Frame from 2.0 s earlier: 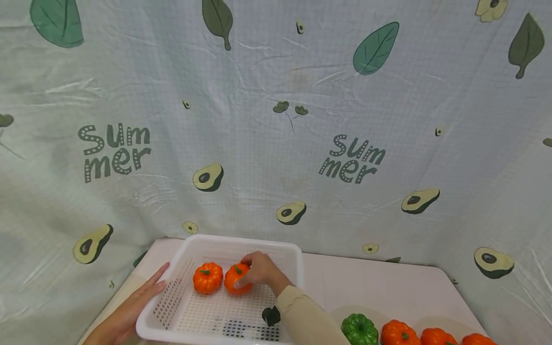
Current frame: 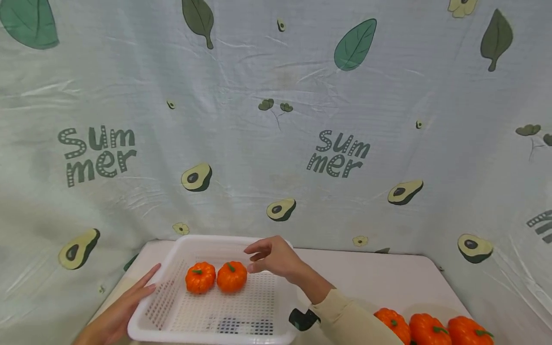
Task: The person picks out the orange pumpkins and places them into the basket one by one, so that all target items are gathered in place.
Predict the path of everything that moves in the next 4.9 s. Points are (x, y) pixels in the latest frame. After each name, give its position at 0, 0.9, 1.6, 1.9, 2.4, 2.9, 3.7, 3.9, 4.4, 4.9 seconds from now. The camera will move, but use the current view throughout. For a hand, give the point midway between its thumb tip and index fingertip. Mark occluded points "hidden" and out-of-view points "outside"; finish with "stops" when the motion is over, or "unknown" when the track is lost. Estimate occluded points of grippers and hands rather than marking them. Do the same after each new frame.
small orange pumpkin: (393, 325) (393, 325) (393, 325) (393, 325) (393, 325) (392, 322) (390, 314) (389, 311) (385, 305) (378, 299)
right hand: (242, 261) (306, 272) (354, 289) (372, 301) (384, 316) (382, 324) (382, 314) (381, 311) (376, 302) (369, 299)

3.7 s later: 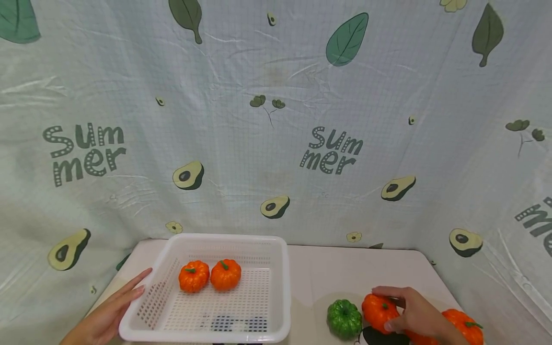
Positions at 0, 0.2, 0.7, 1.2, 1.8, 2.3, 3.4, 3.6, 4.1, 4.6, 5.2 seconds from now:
small orange pumpkin: (380, 312) (379, 310) (375, 305) (368, 298) (362, 295) (353, 291) (337, 282) (335, 280) (327, 275) (321, 275) (314, 272)
right hand: (375, 310) (373, 306) (368, 298) (361, 294) (355, 291) (347, 287) (333, 280) (330, 279) (323, 276) (316, 274) (309, 273)

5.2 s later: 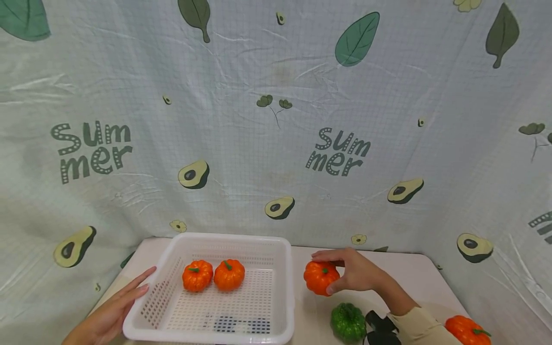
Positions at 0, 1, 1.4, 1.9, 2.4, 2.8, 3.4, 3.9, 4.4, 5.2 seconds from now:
small orange pumpkin: (322, 277) (303, 273) (295, 271) (285, 269) (274, 269) (268, 269) (265, 270) (262, 270) stops
right hand: (313, 275) (294, 270) (286, 269) (276, 268) (265, 267) (260, 268) (258, 269) stops

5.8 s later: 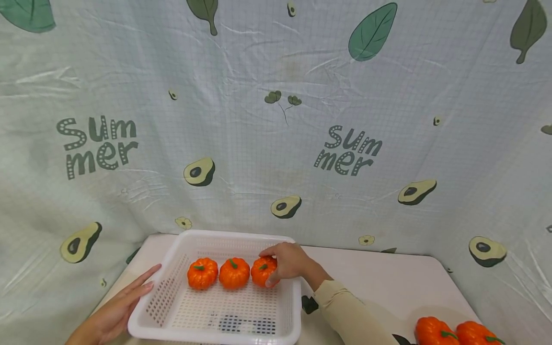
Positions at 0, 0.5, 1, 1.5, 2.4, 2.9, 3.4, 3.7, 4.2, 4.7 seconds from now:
right hand: (259, 271) (257, 273) (257, 273) (258, 270) (290, 252) (311, 254) (332, 262) (345, 265) (370, 273) (392, 285)

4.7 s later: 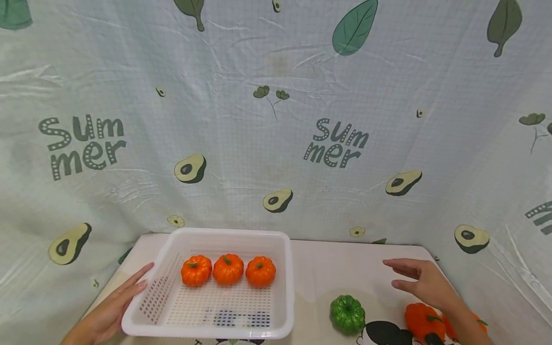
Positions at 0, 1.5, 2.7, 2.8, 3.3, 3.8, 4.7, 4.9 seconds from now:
large orange pumpkin: (425, 322) (428, 321) (416, 308) (413, 305) (398, 298) (383, 295) (358, 290) (352, 290)
right hand: (382, 273) (417, 321) (407, 301) (405, 299) (388, 289) (375, 287) (349, 285) (343, 284)

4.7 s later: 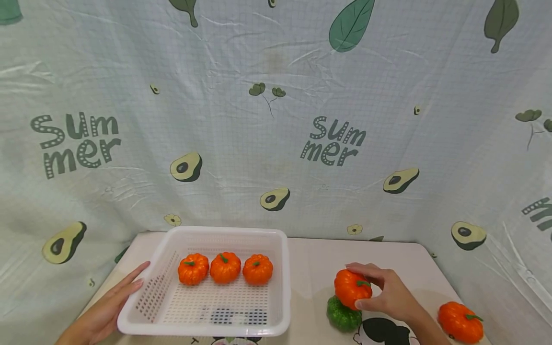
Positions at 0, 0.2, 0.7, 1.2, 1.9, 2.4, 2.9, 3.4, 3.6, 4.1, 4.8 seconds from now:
large orange pumpkin: (353, 288) (347, 288) (336, 286) (324, 285) (307, 282) (293, 281) (278, 281) (264, 281) (259, 281) (247, 284) (229, 286)
right hand: (345, 282) (340, 282) (328, 281) (318, 281) (301, 277) (286, 276) (270, 278) (258, 279) (252, 280) (241, 281) (223, 286)

